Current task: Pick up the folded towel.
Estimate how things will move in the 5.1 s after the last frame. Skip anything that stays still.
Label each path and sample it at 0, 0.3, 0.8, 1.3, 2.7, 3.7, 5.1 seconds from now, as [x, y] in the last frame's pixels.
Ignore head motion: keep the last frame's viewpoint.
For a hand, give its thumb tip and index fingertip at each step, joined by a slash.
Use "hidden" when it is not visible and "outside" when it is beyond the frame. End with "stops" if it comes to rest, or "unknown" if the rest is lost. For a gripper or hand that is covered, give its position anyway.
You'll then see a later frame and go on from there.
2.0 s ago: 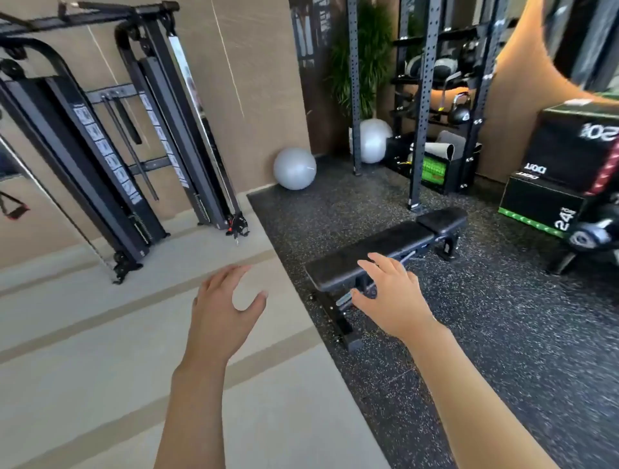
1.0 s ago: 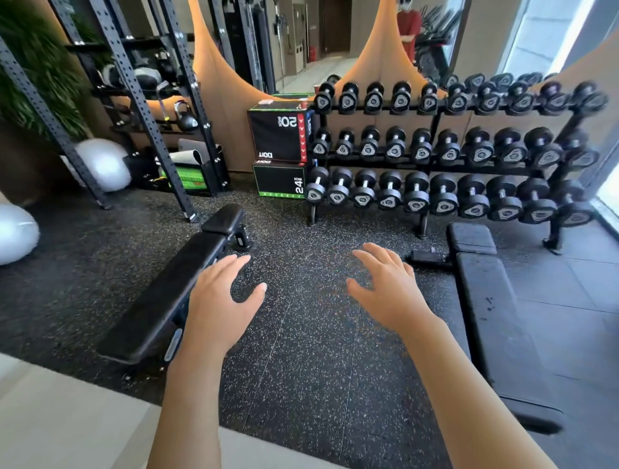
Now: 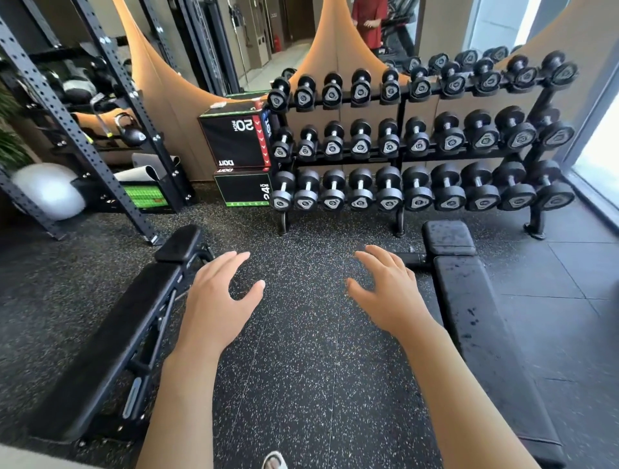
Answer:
left hand: [260, 281]/[248, 251] [220, 240]/[211, 216] [157, 219]/[147, 202] [173, 192]/[162, 179] [199, 131]/[196, 124] [210, 111]/[207, 106] [202, 92]/[202, 93]
right hand: [349, 278]/[357, 250] [296, 245]/[307, 222] [216, 214]/[228, 193] [210, 190]/[224, 172] [216, 133]/[224, 126] [226, 112]/[231, 107] [219, 97]/[223, 93]

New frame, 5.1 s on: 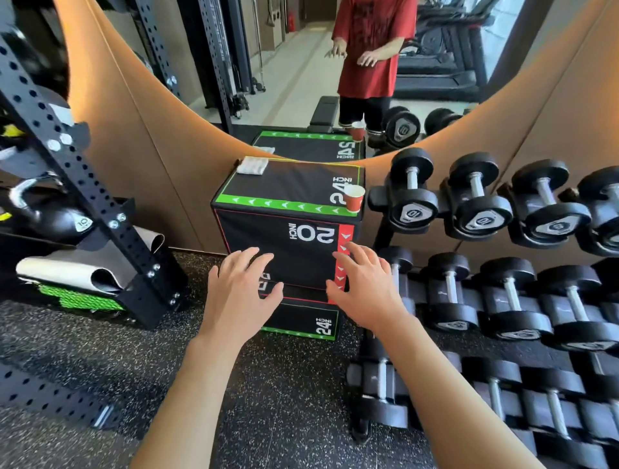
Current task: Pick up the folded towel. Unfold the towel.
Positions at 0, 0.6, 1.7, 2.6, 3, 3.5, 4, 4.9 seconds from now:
small white-grey towel: [252, 166] [252, 166] [252, 166] [252, 166] [252, 166] [252, 164] [256, 170] [272, 191]
left hand: [279, 282]/[270, 258] [253, 217]/[243, 200] [256, 148]/[250, 139] [226, 128]/[226, 123] [239, 141]/[239, 137] [243, 166]/[242, 161] [247, 179]/[245, 175] [249, 199]/[249, 194]
right hand: [330, 282]/[336, 255] [296, 227]/[301, 209] [289, 157]/[294, 146] [252, 139]/[257, 131] [257, 143]/[260, 138] [244, 163]/[247, 157] [251, 174]/[251, 167] [259, 191]/[264, 184]

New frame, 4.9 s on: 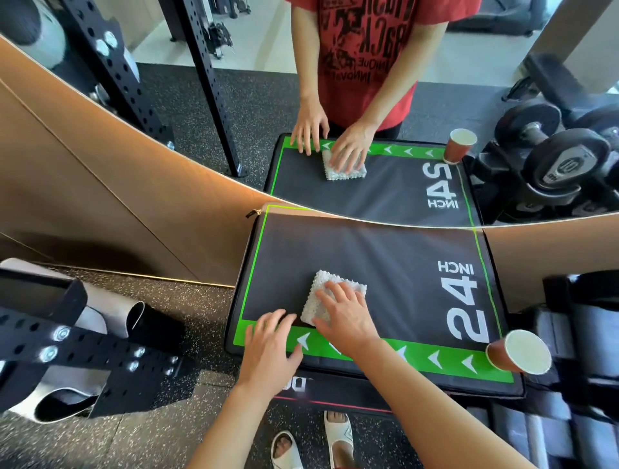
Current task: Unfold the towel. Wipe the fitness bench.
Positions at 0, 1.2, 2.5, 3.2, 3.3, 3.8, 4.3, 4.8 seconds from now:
small white-grey towel: [332, 300] [346, 327] [198, 335] outside outside hidden hidden hidden
left hand: [299, 346]/[293, 319] [313, 357]/[314, 332] [171, 395]/[155, 373] outside outside unknown
right hand: [315, 319]/[319, 295] [348, 336]/[342, 325] [211, 337]/[200, 334] outside outside unknown

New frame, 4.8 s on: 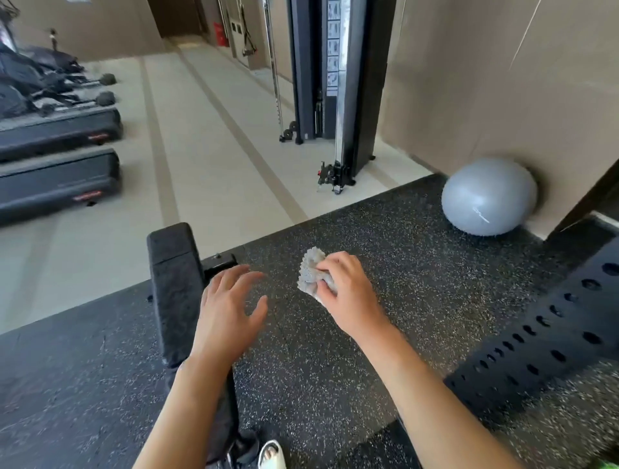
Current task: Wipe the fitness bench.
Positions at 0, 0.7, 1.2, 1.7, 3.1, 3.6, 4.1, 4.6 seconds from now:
small white-grey towel: [314, 274] [238, 210] [220, 183] [239, 157] [100, 212] [104, 248] [127, 310] [166, 383]
left hand: [264, 297]/[262, 275] [195, 226]/[195, 215] [181, 200]/[178, 191] [208, 175]/[197, 166] [78, 246]/[56, 247] [109, 273]/[86, 284] [143, 328]/[124, 347] [177, 397]/[163, 415]
right hand: [320, 281]/[321, 268] [241, 214]/[242, 204] [223, 185]/[224, 178] [244, 160]/[241, 153] [111, 215]/[101, 209] [117, 248]/[105, 246] [137, 305]/[128, 307] [172, 377]/[165, 381]

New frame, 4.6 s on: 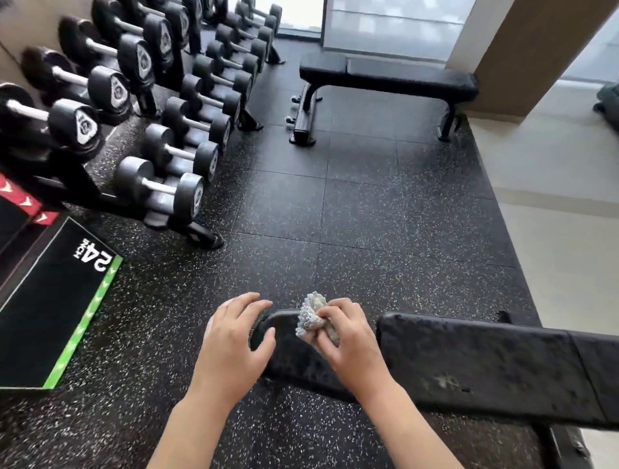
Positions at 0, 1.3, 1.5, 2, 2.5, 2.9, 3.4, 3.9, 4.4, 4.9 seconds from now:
small white-grey towel: [314, 318] [266, 370] [265, 342] [265, 372] [264, 332] [263, 340] [281, 352] [260, 351] [278, 318] [278, 348]
left hand: [272, 330]/[269, 305] [251, 356]/[252, 341] [251, 355]/[253, 341] [245, 351]/[249, 345] [243, 354]/[248, 348] [246, 351]/[250, 346] [250, 351]/[254, 348] [242, 341]/[246, 337] [253, 349]/[255, 343] [254, 351]/[256, 344]
right hand: [318, 329]/[318, 317] [271, 377]/[268, 369] [270, 348]/[268, 342] [271, 379]/[268, 376] [264, 338]/[267, 331] [261, 349]/[265, 334] [286, 358]/[284, 351] [263, 358]/[260, 352] [277, 321]/[275, 312] [282, 354]/[279, 349]

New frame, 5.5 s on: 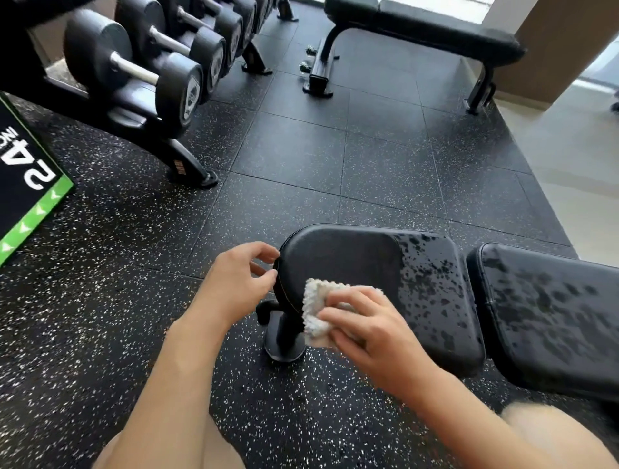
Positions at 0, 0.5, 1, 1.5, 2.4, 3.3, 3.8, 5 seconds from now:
small white-grey towel: [325, 310] [277, 235] [345, 320] [363, 235] [392, 261] [404, 258] [395, 242] [335, 281]
left hand: [272, 272]/[279, 260] [250, 260]/[256, 251] [303, 266]/[312, 254] [337, 285]/[342, 274] [364, 296]/[368, 286] [376, 293]/[382, 284] [318, 272]/[326, 263] [298, 253]/[311, 245]
right hand: [329, 326]/[321, 316] [278, 232]/[278, 234] [348, 338]/[339, 330] [369, 239]/[363, 229] [399, 273]/[390, 260] [410, 270]/[401, 257] [399, 247]/[392, 237] [343, 293]/[334, 281]

